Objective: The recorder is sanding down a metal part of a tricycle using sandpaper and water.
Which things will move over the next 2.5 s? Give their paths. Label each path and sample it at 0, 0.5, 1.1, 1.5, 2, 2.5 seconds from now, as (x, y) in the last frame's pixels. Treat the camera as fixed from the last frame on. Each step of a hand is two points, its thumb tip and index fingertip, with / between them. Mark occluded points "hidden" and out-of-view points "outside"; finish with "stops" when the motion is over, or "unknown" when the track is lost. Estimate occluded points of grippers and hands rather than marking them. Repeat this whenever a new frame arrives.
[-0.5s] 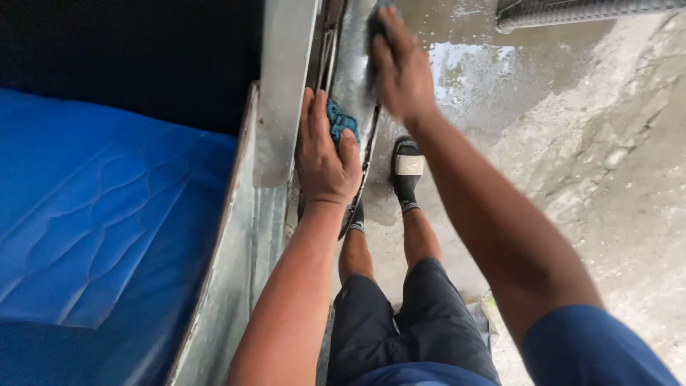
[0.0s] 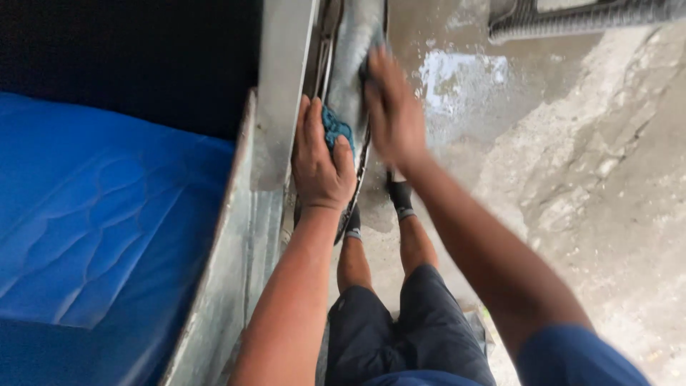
dark gray sandpaper: (372, 54) (362, 89) (333, 86) (329, 83) (352, 49) (353, 37)
right hand: (377, 97)/(378, 64) (365, 127)/(363, 91) (356, 119)/(336, 89) (350, 106)/(336, 87) (367, 80)/(350, 52) (359, 65)/(357, 56)

